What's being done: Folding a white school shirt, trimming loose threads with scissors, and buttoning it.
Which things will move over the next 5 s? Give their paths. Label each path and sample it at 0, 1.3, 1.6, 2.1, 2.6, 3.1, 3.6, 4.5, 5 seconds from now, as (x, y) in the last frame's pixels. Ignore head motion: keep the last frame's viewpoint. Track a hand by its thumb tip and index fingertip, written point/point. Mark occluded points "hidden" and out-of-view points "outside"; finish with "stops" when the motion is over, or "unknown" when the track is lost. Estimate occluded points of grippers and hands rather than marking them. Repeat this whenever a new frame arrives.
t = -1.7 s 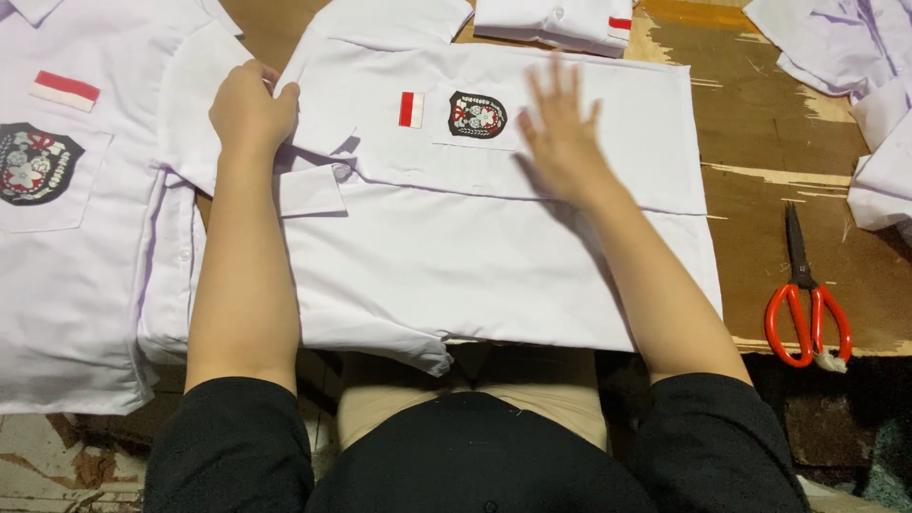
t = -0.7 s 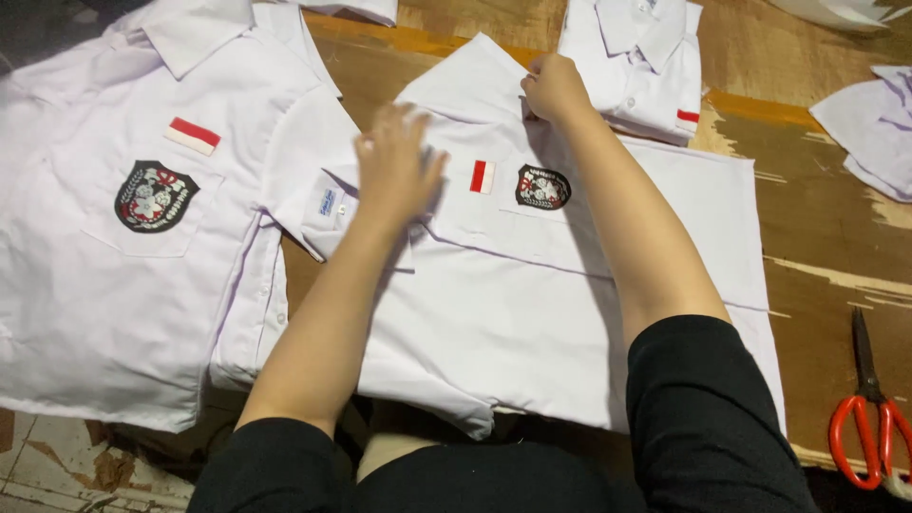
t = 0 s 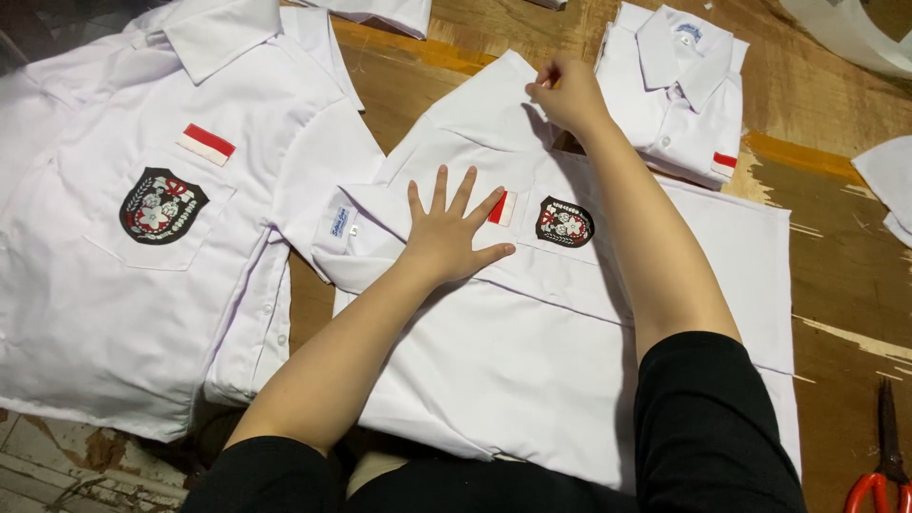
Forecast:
white school shirt with badge: (549, 301) (535, 295) (534, 295) (544, 316) (555, 305) (553, 315) (557, 319) (554, 309) (550, 301)
left hand: (514, 248)/(501, 188) (379, 172)/(395, 142) (403, 155)/(390, 154) (397, 184)/(364, 148) (390, 264)/(383, 255) (462, 419)/(459, 362) (338, 387)/(318, 383) (348, 333)/(311, 296) (336, 317)/(325, 299)
right hand: (531, 87)/(544, 85) (562, 36)/(562, 34) (483, 70)/(457, 108) (476, 248)/(465, 240) (411, 362)/(393, 344) (542, 427)/(539, 374) (806, 483)/(803, 481) (789, 429)/(794, 436) (782, 406)/(787, 418)

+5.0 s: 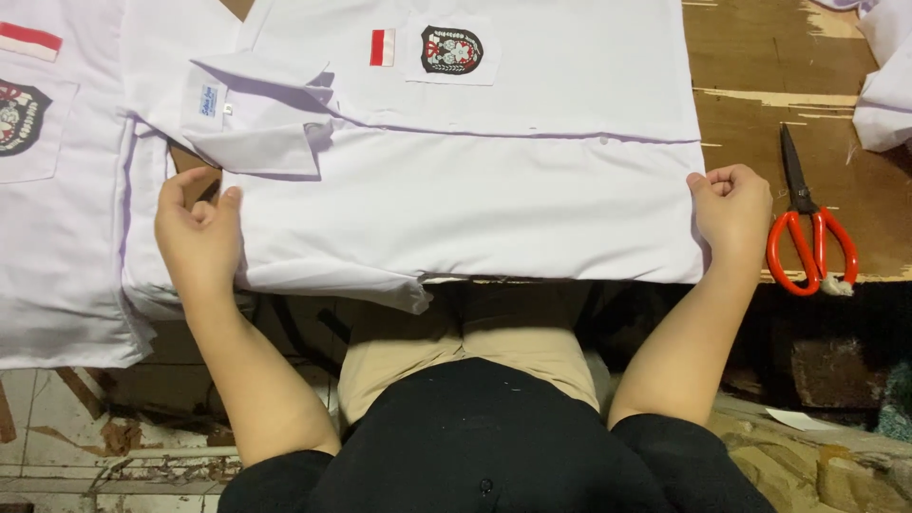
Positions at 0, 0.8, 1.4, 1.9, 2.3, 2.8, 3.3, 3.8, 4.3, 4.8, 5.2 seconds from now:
left hand: (231, 192)/(213, 176) (240, 207)/(226, 243) (410, 212)/(396, 173) (374, 206)/(341, 165) (338, 206)/(300, 175) (384, 189)/(375, 152) (381, 198)/(369, 160) (381, 200)/(364, 170) (381, 197)/(364, 167) (420, 225)/(407, 188) (538, 371)/(563, 343)
right hand: (695, 178)/(701, 188) (705, 256)/(717, 286) (587, 207)/(600, 179) (582, 190)/(607, 155) (638, 192)/(678, 167) (396, 273)/(391, 215) (641, 201)/(689, 189) (471, 244)/(472, 200) (588, 231)/(615, 183) (666, 244)/(708, 225) (548, 247)/(569, 199)

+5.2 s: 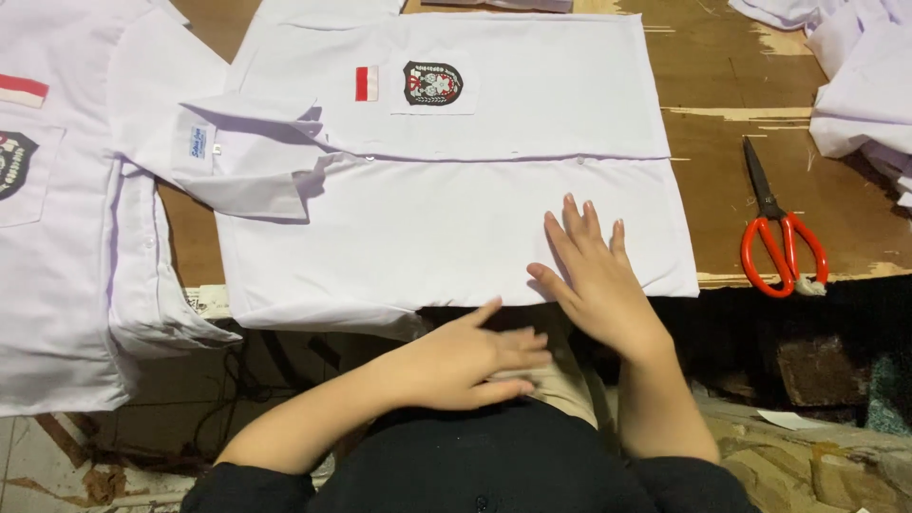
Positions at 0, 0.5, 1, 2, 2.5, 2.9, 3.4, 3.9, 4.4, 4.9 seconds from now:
left hand: (528, 388)/(551, 359) (375, 64)/(366, 42) (335, 40)/(318, 14) (321, 35)/(305, 15) (243, 31)/(246, 37) (248, 28)/(238, 1) (252, 35)/(278, 18) (270, 30)/outside (361, 58)/(354, 31) (275, 153)/(234, 136)
right hand: (530, 267)/(547, 219) (426, 103)/(432, 61) (563, 46)/(576, 23) (635, 12)/(672, 3) (526, 46)/(533, 18) (610, 21)/(657, 6) (618, 28)/(654, 12) (406, 116)/(388, 74) (417, 100)/(408, 65) (418, 103)/(410, 68)

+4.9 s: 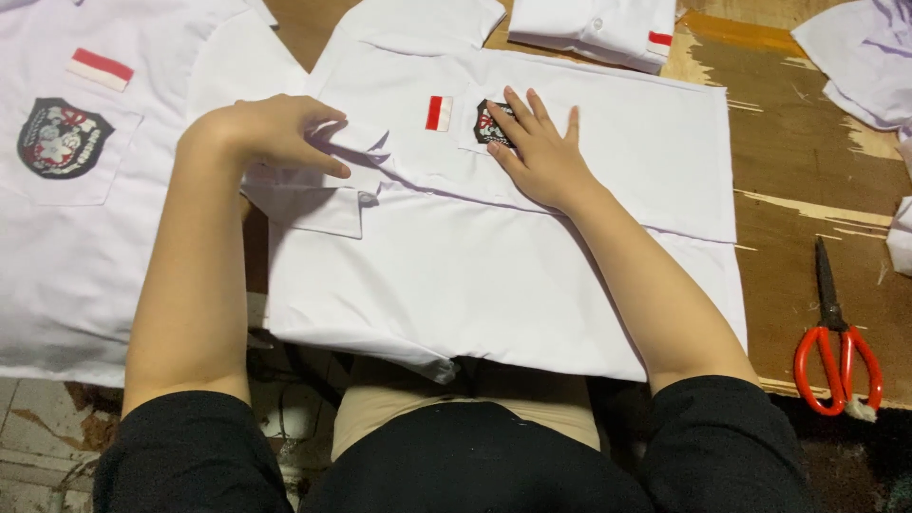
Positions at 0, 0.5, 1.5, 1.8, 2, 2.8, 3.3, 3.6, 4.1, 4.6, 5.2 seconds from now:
left hand: (344, 174)/(309, 150) (346, 173)/(341, 136) (351, 147)/(347, 132) (341, 142)/(348, 118) (342, 144)/(351, 123) (352, 158)/(353, 156) (356, 154)/(352, 158) (358, 153)/(352, 159) (367, 159)/(347, 165) (369, 159)/(348, 161) (359, 173)/(349, 173)
right hand: (492, 144)/(489, 105) (400, 186)/(400, 183) (373, 205)/(345, 205) (358, 200)/(348, 194) (358, 185)/(356, 177) (365, 176)/(365, 167) (364, 169)/(369, 177) (365, 166)/(371, 171) (370, 166)/(379, 175) (374, 167)/(379, 154) (377, 165)/(385, 174)

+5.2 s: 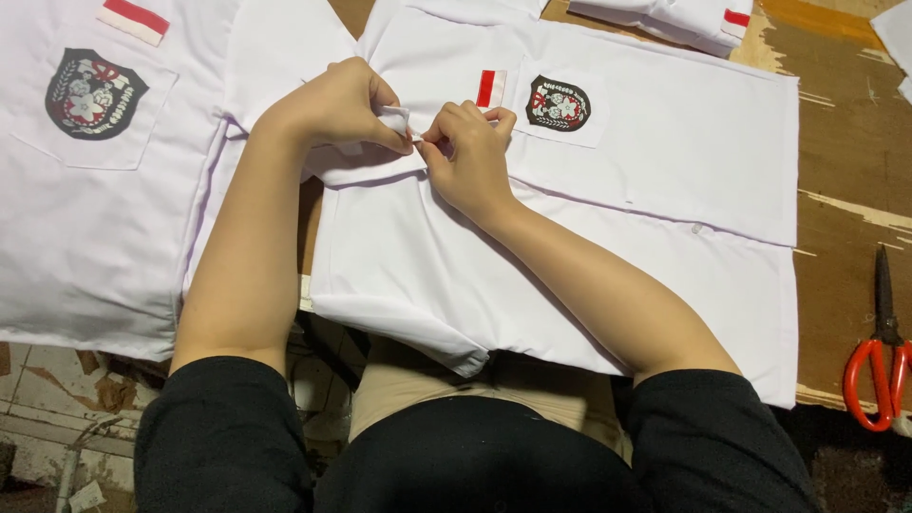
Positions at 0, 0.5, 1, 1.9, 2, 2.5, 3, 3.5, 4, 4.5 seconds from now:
left hand: (407, 151)/(396, 150) (403, 154)/(413, 137) (425, 89)/(358, 85) (388, 104)/(408, 127) (388, 105)/(407, 128) (398, 116)/(409, 131) (395, 118)/(408, 142) (379, 73)/(373, 65) (296, 87)/(313, 79) (325, 191)/(286, 198)
right hand: (425, 142)/(434, 153) (423, 137)/(418, 143) (425, 136)/(418, 142) (446, 129)/(423, 140) (453, 131)/(421, 140) (432, 127)/(420, 146) (428, 123)/(414, 140) (431, 141)/(423, 142) (424, 167)/(412, 135) (706, 160)/(725, 136)

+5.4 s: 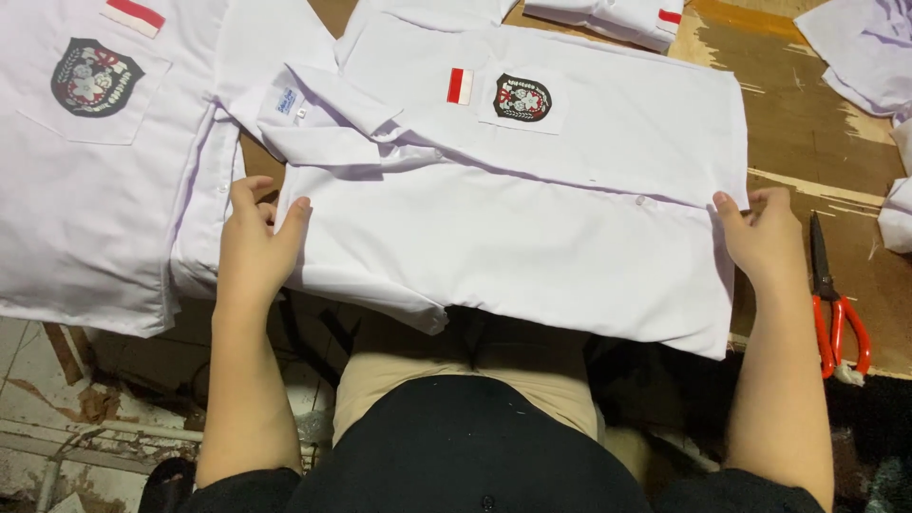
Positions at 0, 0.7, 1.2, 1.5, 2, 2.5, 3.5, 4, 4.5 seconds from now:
left hand: (300, 201)/(270, 185) (294, 221)/(275, 193) (305, 268)/(282, 222) (282, 235)/(243, 195) (401, 157)/(408, 121) (377, 156)/(397, 141) (431, 161)/(446, 150) (443, 155)/(450, 149) (442, 157)/(448, 152)
right hand: (722, 195)/(750, 202) (746, 316)/(743, 324) (729, 361)/(732, 364) (729, 361)/(732, 366) (730, 304)/(734, 319) (724, 233)/(732, 243) (544, 215)/(545, 211) (450, 173)/(459, 169) (447, 171)/(458, 165)

